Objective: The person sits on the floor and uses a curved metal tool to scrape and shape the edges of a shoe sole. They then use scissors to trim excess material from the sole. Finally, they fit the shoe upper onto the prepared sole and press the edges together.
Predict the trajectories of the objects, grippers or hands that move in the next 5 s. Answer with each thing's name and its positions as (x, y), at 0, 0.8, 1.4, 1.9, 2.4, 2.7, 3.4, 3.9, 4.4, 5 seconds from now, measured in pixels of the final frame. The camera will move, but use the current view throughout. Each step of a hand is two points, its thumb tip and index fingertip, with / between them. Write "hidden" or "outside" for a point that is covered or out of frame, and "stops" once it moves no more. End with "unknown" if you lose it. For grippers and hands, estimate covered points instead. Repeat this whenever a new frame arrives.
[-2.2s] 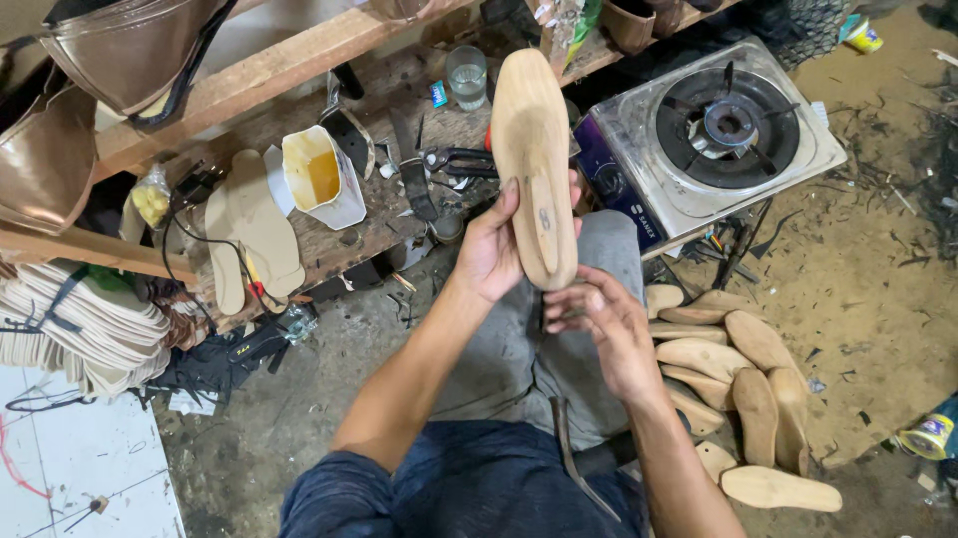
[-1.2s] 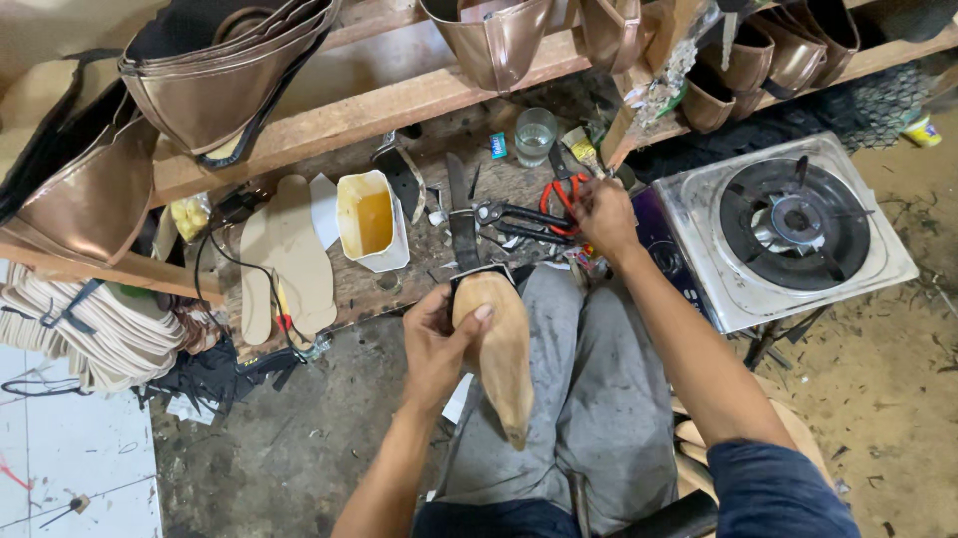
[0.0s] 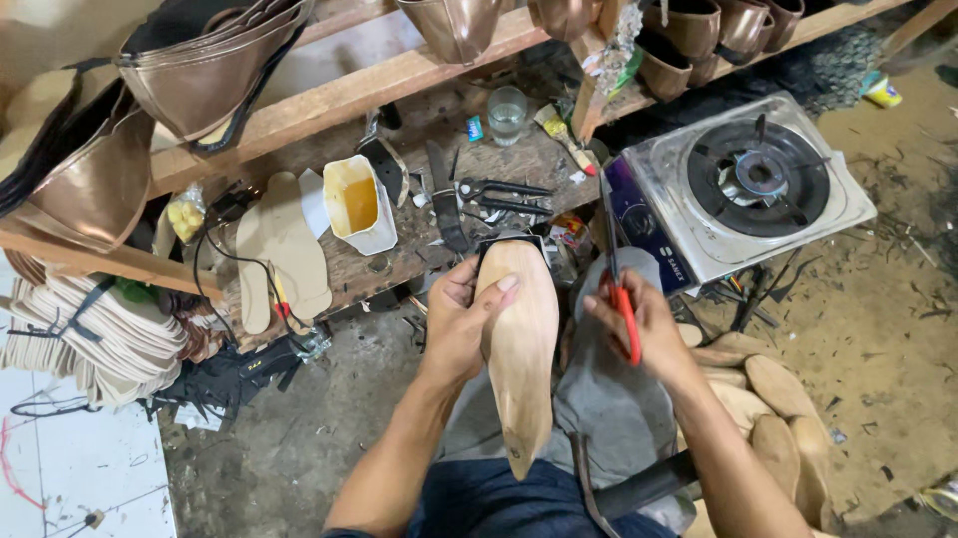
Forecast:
wooden shoe last with insole: (519, 351) (546, 384) (528, 389) (517, 397) (575, 338) (665, 383) (457, 239) (449, 206) (470, 220) (486, 291)
red-handled scissors: (617, 284) (656, 385) (698, 406) (702, 403) (762, 423) (913, 380) (635, 375) (632, 371) (621, 371) (592, 208)
left hand: (512, 282)/(510, 265) (564, 324)/(572, 294) (582, 367)/(587, 334) (569, 384)/(574, 344) (512, 286)/(497, 253) (599, 463)/(608, 378) (569, 300)/(536, 259) (557, 316)/(529, 262) (563, 341)/(535, 279) (533, 345)/(516, 313)
right hand: (592, 306)/(608, 304) (614, 366)/(649, 369) (638, 398)/(679, 377) (679, 400)/(706, 384) (667, 452)/(695, 395) (762, 410)/(800, 350) (586, 366)/(587, 324) (604, 365)/(620, 367) (598, 351)/(618, 364) (589, 234)/(605, 209)

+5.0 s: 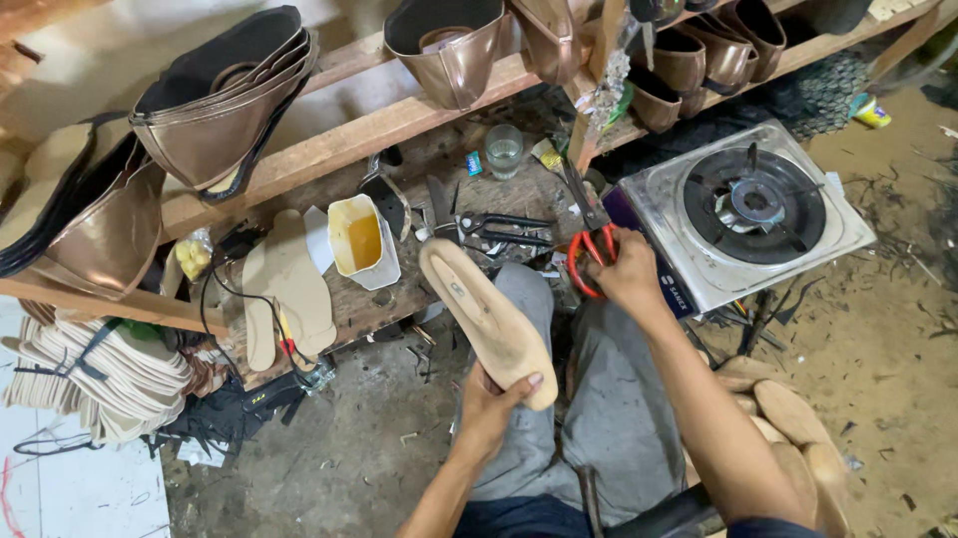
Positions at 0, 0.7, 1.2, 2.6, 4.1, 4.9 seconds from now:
wooden shoe last with insole: (488, 321) (514, 342) (590, 351) (582, 337) stops
red-handled scissors: (590, 239) (550, 189) stops
bronze leather shoe upper: (446, 48) (446, 48) (446, 48) (443, 76) (824, 133) (757, 200)
left hand: (536, 377)/(518, 344) (564, 390)/(545, 359) (638, 394)/(633, 371) (446, 115)/(438, 111) (760, 157)/(753, 143) (701, 191)/(696, 179)
right hand: (589, 264)/(603, 238) (556, 238)/(559, 222) (663, 376)/(662, 387) (646, 378)/(653, 373) (583, 410)/(586, 399) (583, 404)/(584, 395)

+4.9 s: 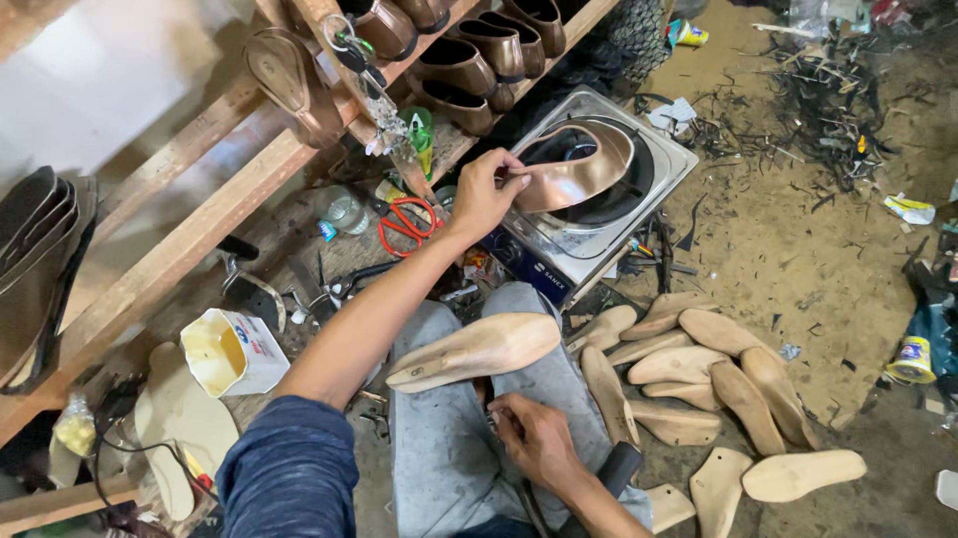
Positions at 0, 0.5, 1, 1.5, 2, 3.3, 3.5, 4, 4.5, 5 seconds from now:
wooden shoe last with insole: (476, 351) (476, 351) (476, 351) (476, 351) (476, 351) (476, 351) (476, 351) (476, 351) (474, 353) (465, 332)
bronze leather shoe upper: (572, 167) (576, 173) (601, 108) (611, 107) (553, 171) (485, 345) (466, 325) (494, 342) (495, 344) (498, 332)
left hand: (526, 176)/(517, 168) (526, 190)/(516, 182) (539, 142)/(550, 142) (579, 127)/(556, 99) (491, 197)/(491, 174) (388, 400)/(375, 373) (345, 413)/(333, 386) (399, 402)/(394, 376) (408, 398)/(401, 372) (398, 358)/(394, 333)
right hand: (498, 416)/(495, 407) (497, 419)/(493, 407) (494, 422)/(491, 410) (492, 425)/(488, 409) (514, 403)/(507, 393) (571, 313)/(553, 312) (570, 284)/(558, 289) (565, 313)/(576, 319) (576, 308)/(575, 314) (588, 288)/(578, 293)

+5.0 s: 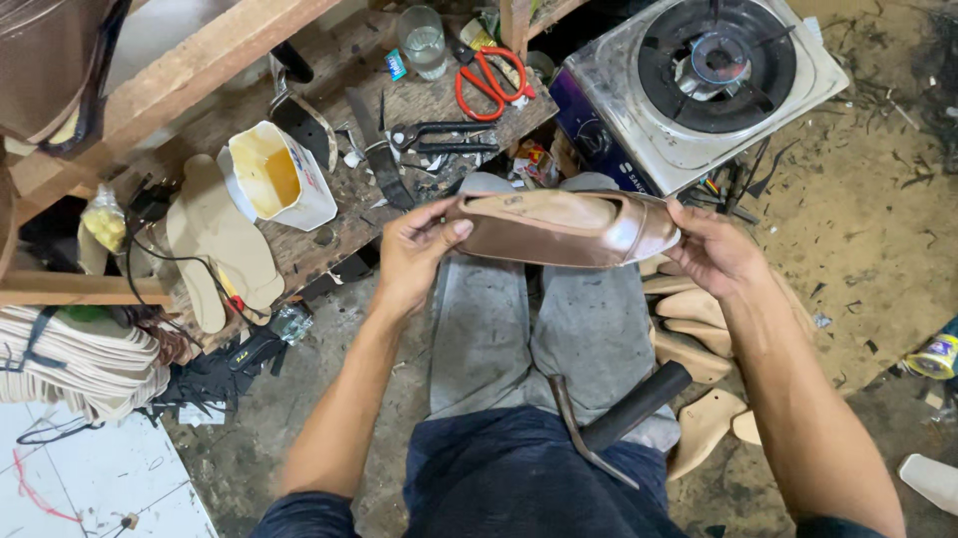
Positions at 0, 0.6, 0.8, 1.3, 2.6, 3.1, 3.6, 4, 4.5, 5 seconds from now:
wooden shoe last with insole: (551, 214) (563, 256) (563, 256) (563, 256) (563, 256) (540, 250) (486, 256) (357, 198) (319, 161) (404, 196)
bronze leather shoe upper: (563, 229) (573, 245) (573, 248) (576, 250) (579, 259) (557, 262) (519, 271) (441, 206) (397, 193) (483, 199)
black metal pincers: (442, 138) (442, 138) (442, 138) (442, 138) (442, 138) (442, 138) (442, 138) (442, 138) (516, 148) (663, 169)
left hand: (463, 227)/(461, 200) (493, 278)/(495, 243) (497, 286)/(497, 250) (505, 291)/(505, 253) (496, 304)/(495, 264) (454, 299)/(458, 265) (603, 299)/(612, 251) (453, 221)/(428, 172) (381, 166)/(363, 132) (484, 196)/(472, 138)
right hand: (675, 204)/(660, 207) (674, 232)/(672, 237) (669, 236)/(668, 238) (672, 238)/(671, 243) (673, 244)/(677, 248) (660, 254)/(661, 254) (638, 260)/(630, 267) (534, 131)/(534, 157) (444, 153)/(450, 137) (658, 164)/(651, 162)

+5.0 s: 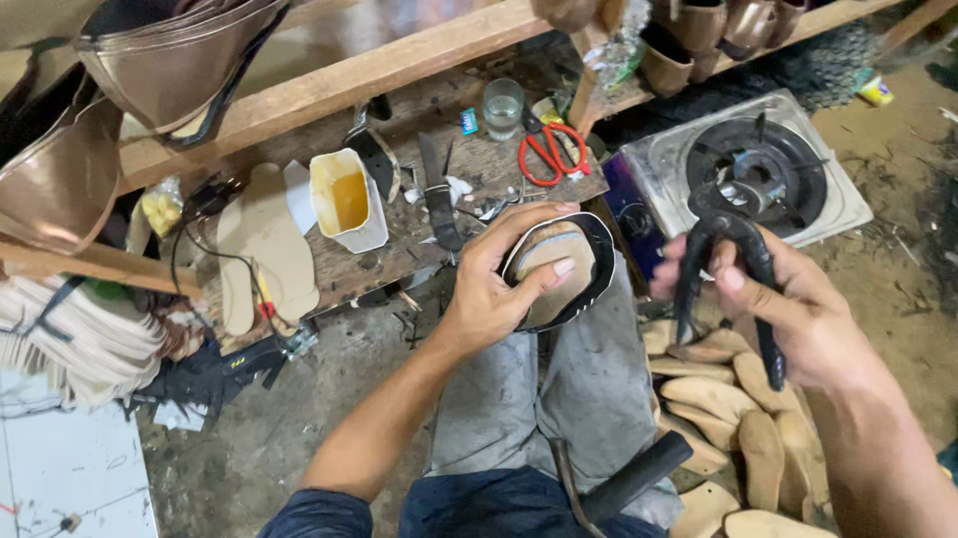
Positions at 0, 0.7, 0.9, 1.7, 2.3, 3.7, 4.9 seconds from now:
wooden shoe last with insole: (554, 272) (677, 374) (682, 371) (660, 286) (651, 277) (654, 330) (645, 328)
bronze leather shoe upper: (557, 269) (638, 362) (640, 357) (638, 264) (634, 260) (641, 282) (626, 289)
black metal pincers: (729, 276) (780, 498) (771, 478) (676, 278) (668, 271) (695, 325) (674, 353)
left hand: (558, 266)/(559, 214) (670, 405)/(719, 378) (672, 402)/(717, 375) (637, 251)/(672, 206) (628, 253)/(662, 205) (634, 267)/(670, 229) (638, 246)/(660, 208)
right hand: (725, 271)/(717, 267) (727, 495)/(712, 463) (746, 480)/(753, 472) (651, 291)/(668, 289) (639, 287)/(659, 285) (656, 326)/(671, 307) (654, 364)/(676, 357)

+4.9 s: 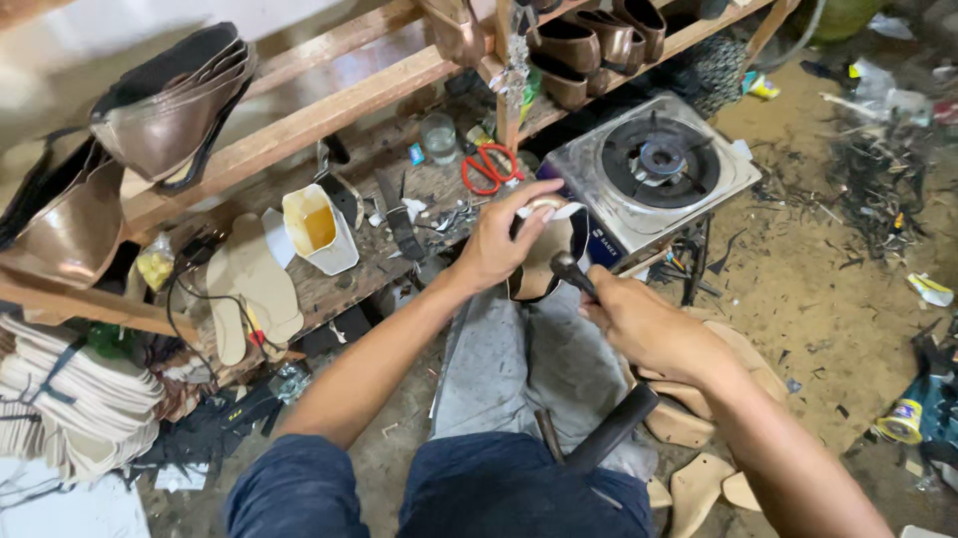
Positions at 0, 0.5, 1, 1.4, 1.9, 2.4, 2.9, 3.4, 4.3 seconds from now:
wooden shoe last with insole: (543, 254) (539, 335) (537, 339) (536, 335) (535, 337) (524, 326) (546, 257) (510, 238) (543, 442)
bronze leather shoe upper: (546, 250) (539, 335) (537, 336) (536, 332) (535, 335) (524, 326) (527, 233) (508, 248) (545, 414)
black metal pincers: (581, 281) (597, 276) (545, 257) (548, 260) (544, 267) (519, 410) (519, 410) (519, 410) hidden
left hand: (547, 213)/(556, 180) (536, 277)/(522, 235) (546, 296)/(542, 264) (541, 294)/(542, 253) (546, 300)/(542, 255) (522, 302)/(518, 258) (512, 263)/(507, 230) (480, 224)/(494, 217) (500, 371)/(503, 377)
right hand: (585, 310)/(602, 301) (596, 299)/(601, 304) (557, 296)/(577, 293) (560, 307)/(575, 305) (563, 307)/(573, 292) (617, 347)/(617, 327) (587, 345)/(594, 298) (586, 322)/(574, 298) (589, 375)/(600, 371)

